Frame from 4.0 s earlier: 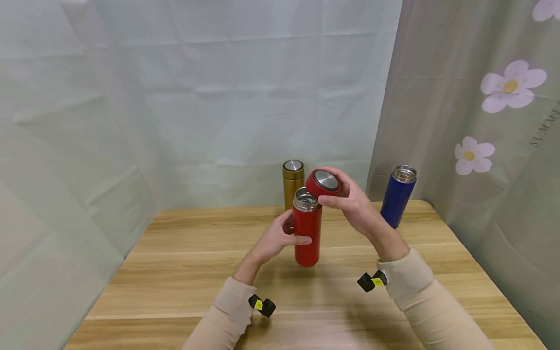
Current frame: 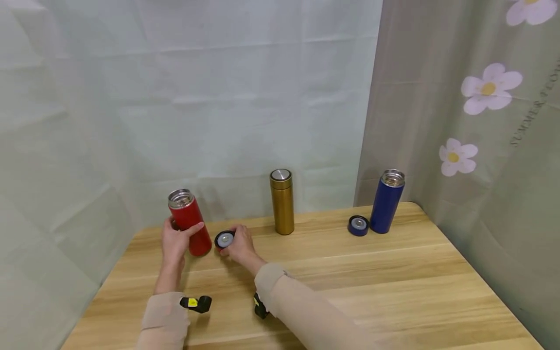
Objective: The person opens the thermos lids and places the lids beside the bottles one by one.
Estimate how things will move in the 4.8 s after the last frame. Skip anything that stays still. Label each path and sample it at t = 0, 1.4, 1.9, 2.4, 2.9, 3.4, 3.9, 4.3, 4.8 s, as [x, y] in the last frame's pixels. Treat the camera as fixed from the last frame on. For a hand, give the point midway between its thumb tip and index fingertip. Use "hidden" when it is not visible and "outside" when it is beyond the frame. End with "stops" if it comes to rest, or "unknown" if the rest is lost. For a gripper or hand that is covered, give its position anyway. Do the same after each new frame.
left hand: [177, 220] [163, 204] [166, 195] [188, 191] [216, 190] [242, 186] [256, 187] [261, 187] [263, 185]
right hand: [215, 243] [217, 231] [221, 227] [237, 221] [267, 215] [289, 212] [296, 211] [298, 209] [295, 206]

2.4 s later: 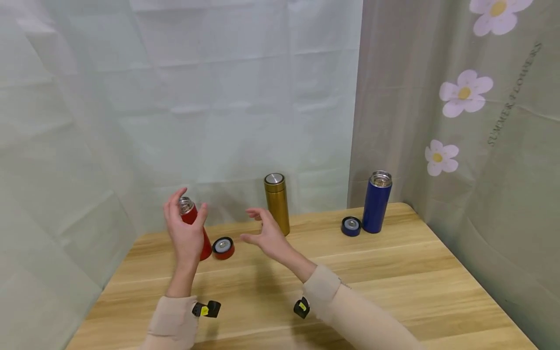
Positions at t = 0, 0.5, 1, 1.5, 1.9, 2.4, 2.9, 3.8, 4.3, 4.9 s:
left hand: [185, 195] [212, 194] [236, 190] [250, 190] [254, 190] [256, 188] [260, 185] [265, 183] stops
right hand: [232, 223] [261, 217] [282, 213] [289, 213] [290, 211] [289, 208] [286, 205] [274, 202] [268, 203] [268, 206]

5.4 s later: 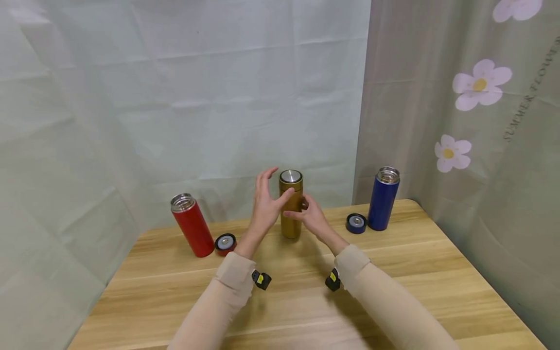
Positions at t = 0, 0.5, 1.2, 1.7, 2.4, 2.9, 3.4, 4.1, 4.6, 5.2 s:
gold thermos bottle: [291, 210] [299, 217] [303, 227] [302, 234] [301, 240] [301, 241] [302, 240] [300, 240] [303, 237] [303, 242]
gold thermos lid: [291, 180] [298, 186] [300, 195] [299, 201] [296, 207] [299, 208] stops
left hand: [276, 177] [282, 181] [286, 189] [287, 197] [291, 203] stops
right hand: [279, 203] [286, 209] [289, 218] [289, 225] [287, 232] [289, 233] stops

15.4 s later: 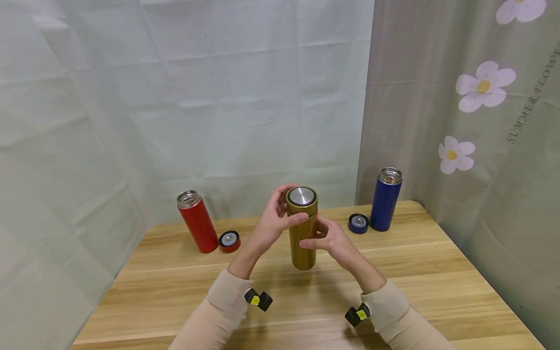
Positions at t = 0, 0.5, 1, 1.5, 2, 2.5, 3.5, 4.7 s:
gold thermos lid: [302, 200] [302, 200] [301, 200] [301, 200] [302, 201] [301, 199] [301, 199] [290, 188]
left hand: [292, 199] [294, 200] [293, 199] [292, 199] [292, 198] [291, 198] [295, 198] [283, 185]

